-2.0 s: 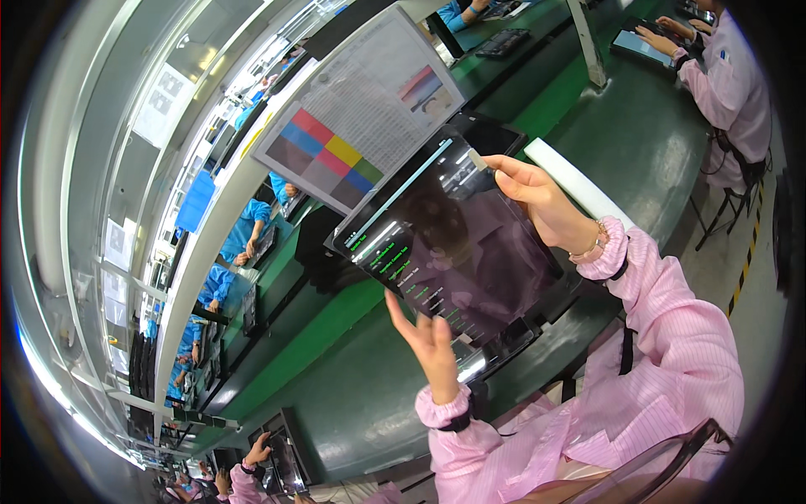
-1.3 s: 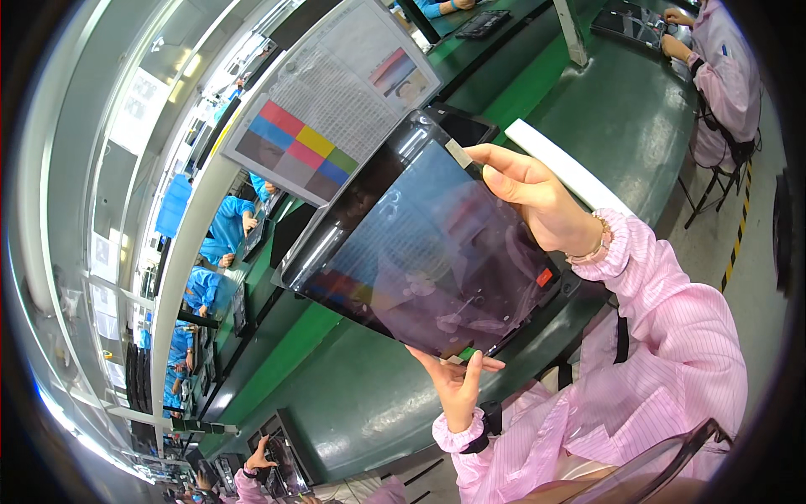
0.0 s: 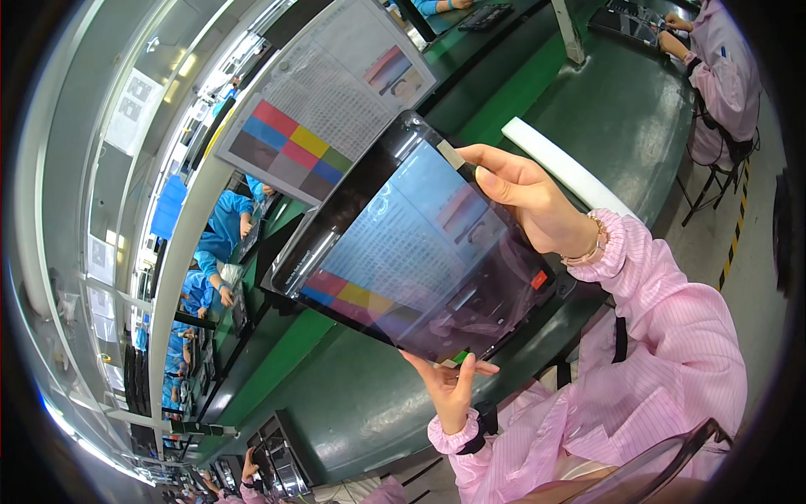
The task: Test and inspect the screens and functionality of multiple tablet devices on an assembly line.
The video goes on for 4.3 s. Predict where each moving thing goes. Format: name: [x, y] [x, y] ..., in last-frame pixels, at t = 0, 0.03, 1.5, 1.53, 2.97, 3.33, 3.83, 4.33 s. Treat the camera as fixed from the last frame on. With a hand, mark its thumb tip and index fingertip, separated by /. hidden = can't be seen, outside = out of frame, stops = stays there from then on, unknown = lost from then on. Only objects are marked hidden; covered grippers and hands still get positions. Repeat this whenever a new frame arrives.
black tablet: [413, 246] [413, 246] [521, 250] [522, 247] [367, 387] [363, 387] [363, 387] [347, 388]
black tablet: [476, 343] [476, 343] [476, 343] [476, 343] [316, 424] stops
black foam tray: [525, 305] [525, 305] [525, 305] [525, 305] [345, 404] stops
black tablet: hidden hidden [340, 252] [340, 252] [340, 252] [333, 267] [326, 279] [311, 301]
black tablet: [456, 114] [456, 114] [456, 114] [456, 114] [456, 114] [302, 268] [330, 248] [336, 245]
black foam tray: [482, 117] [482, 117] [482, 117] [482, 117] [482, 117] [288, 287] [310, 271] [316, 266]
left hand: [470, 363]/[395, 348] [470, 363]/[396, 348] [471, 283]/[486, 272] [474, 273]/[491, 264] [410, 416]/[368, 442] [430, 408]/[372, 434] [410, 394]/[367, 395] [387, 380]/[364, 353]
right hand: [484, 174]/[442, 166] [485, 174]/[442, 166] [583, 217]/[558, 221] [584, 215]/[561, 213] [421, 198]/[424, 191] [400, 199]/[415, 203] [395, 205]/[385, 219] [375, 228]/[388, 233]

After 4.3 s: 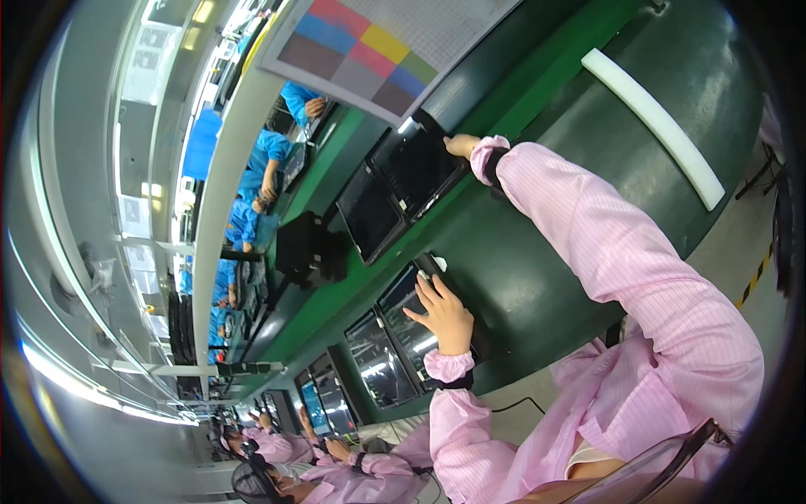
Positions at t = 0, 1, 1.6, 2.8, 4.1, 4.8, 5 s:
black tablet: [413, 321] [388, 328] [419, 312] [374, 382] stops
black tablet: [369, 212] [384, 208] [476, 199] [550, 236] [555, 241] stops
black tablet: [416, 164] [437, 165] [570, 167] [639, 183] [639, 166] stops
black foam tray: [390, 190] [409, 190] [518, 184] [594, 211] [602, 195] stops
white foam strip: [659, 122] [659, 122] [659, 122] [659, 122] [677, 110] [684, 109] [688, 118]
left hand: [455, 312]/[433, 281] [367, 332]/[354, 326] [446, 323]/[428, 313] [514, 298]/[486, 272] [579, 339]/[525, 309] [571, 328]/[525, 308] [570, 325]/[523, 305]
right hand: [444, 136]/[457, 143] [481, 155]/[488, 167] [636, 173]/[624, 178] [706, 187]/[698, 199] [667, 155]/[654, 122] [674, 146]/[668, 110] [716, 168]/[706, 132]

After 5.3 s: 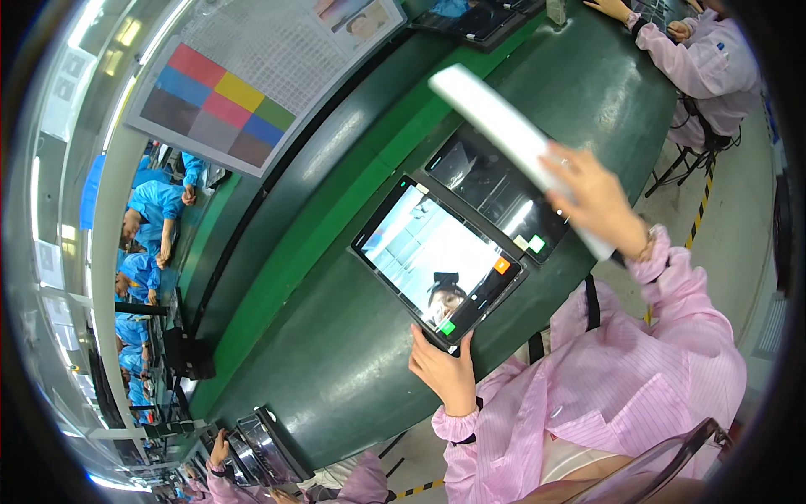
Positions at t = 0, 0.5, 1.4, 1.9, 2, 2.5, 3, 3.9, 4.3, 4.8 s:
black tablet: [437, 262] [431, 262] [431, 262] [431, 262] [431, 262] [431, 262] [431, 262] [412, 270] [413, 277] [425, 331]
white foam strip: [526, 154] [454, 218] [526, 131] [526, 130] [532, 132] [543, 116] [564, 120] stops
left hand: [471, 340]/[414, 332] [480, 356]/[446, 343] [550, 288]/[537, 264] [496, 291]/[480, 267] [447, 299]/[429, 275] [392, 294]/[374, 277] [384, 353]/[389, 357] [378, 331]/[386, 303] [388, 335]/[395, 319] [396, 404]/[406, 379]
right hand: [565, 191]/[553, 157] [501, 236]/[486, 206] [571, 163]/[562, 133] [565, 172]/[554, 143] [565, 172]/[555, 141] [570, 162]/[560, 133] [495, 182]/[477, 158] [470, 290]/[470, 238] [467, 258]/[455, 211] [451, 251]/[414, 233]

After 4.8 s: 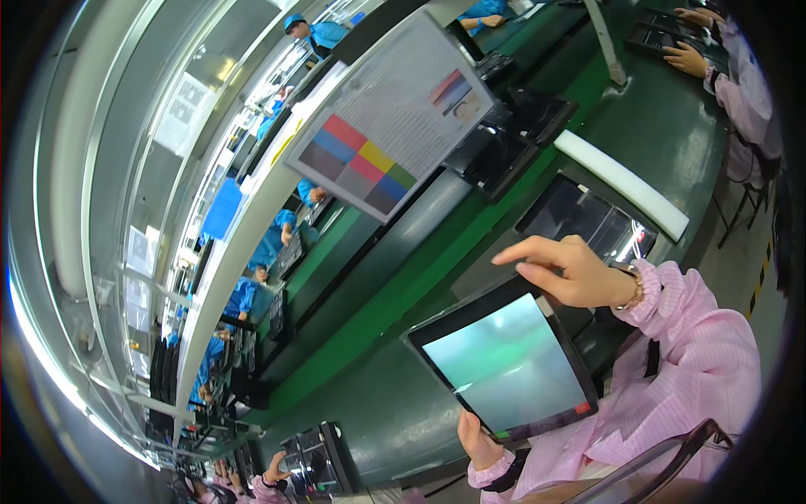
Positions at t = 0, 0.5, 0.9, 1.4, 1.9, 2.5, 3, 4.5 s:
black tablet: [504, 363] [504, 356] [500, 301] [425, 222] [417, 194] [440, 218] [481, 234] [470, 254]
left hand: [467, 417]/[480, 399] [474, 416]/[480, 390] [466, 370]/[469, 349] [399, 301]/[399, 276] [447, 285]/[422, 261] [415, 279]/[389, 263] [440, 286]/[413, 272] [506, 355]/[437, 337]
right hand: [527, 275]/[503, 261] [532, 287]/[523, 292] [522, 238]/[506, 251] [445, 147]/[439, 162] [432, 125]/[427, 138] [459, 142]/[458, 157] [507, 161]/[504, 177] [515, 175]/[509, 190]

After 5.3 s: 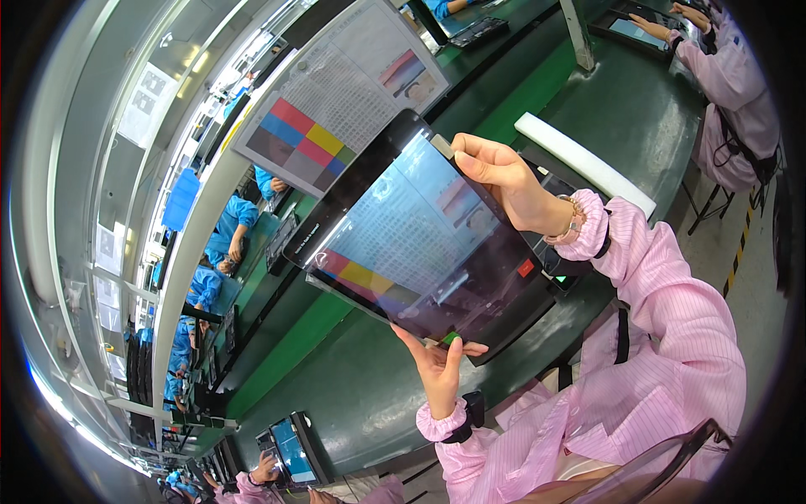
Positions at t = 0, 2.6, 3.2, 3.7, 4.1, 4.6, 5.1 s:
black tablet: [418, 239] [486, 309] stops
black tablet: [558, 239] [535, 218] [452, 285] [416, 230] [372, 180] [368, 173] [377, 184]
left hand: [459, 343]/[390, 325] [481, 289]/[482, 278] [421, 355]/[420, 335] [383, 310]/[381, 291] [354, 270]/[348, 248] [402, 262]/[378, 247] [382, 252]/[336, 237]
right hand: [460, 158]/[454, 172] [544, 156]/[532, 139] [472, 231]/[460, 235] [444, 159]/[426, 189] [408, 116]/[387, 140] [396, 113]/[377, 135] [423, 122]/[401, 141]

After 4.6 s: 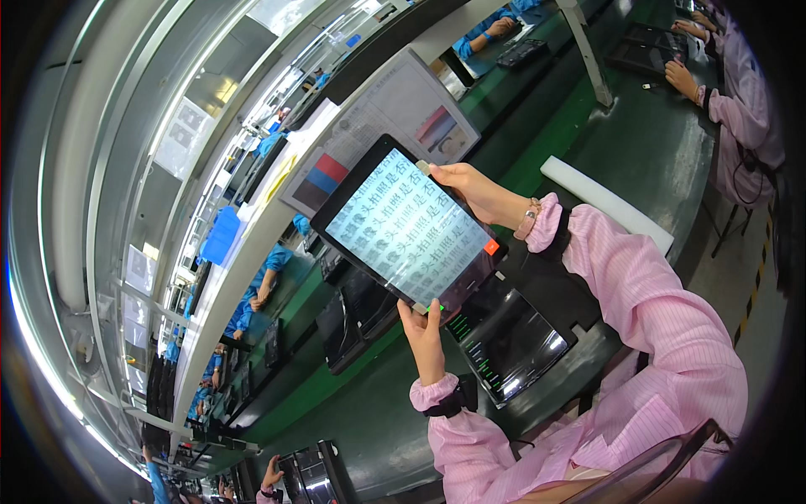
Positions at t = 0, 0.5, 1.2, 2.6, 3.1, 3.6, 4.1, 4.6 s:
black tablet: [409, 229] [422, 240] [446, 262] [441, 276] [439, 277] [438, 277] [440, 276] [523, 286]
left hand: [436, 305]/[414, 291] [419, 297]/[377, 282] [401, 303]/[368, 291] [482, 376]/[423, 363] [480, 378]/[421, 365] [478, 379]/[420, 366] [460, 384]/[414, 370] [481, 352]/[488, 331]
right hand: [431, 169]/[414, 189] [456, 178]/[436, 195] [492, 201]/[475, 221] [497, 213]/[470, 238] [497, 214]/[464, 232] [494, 214]/[463, 235] [500, 214]/[467, 234] [532, 158]/[510, 187]

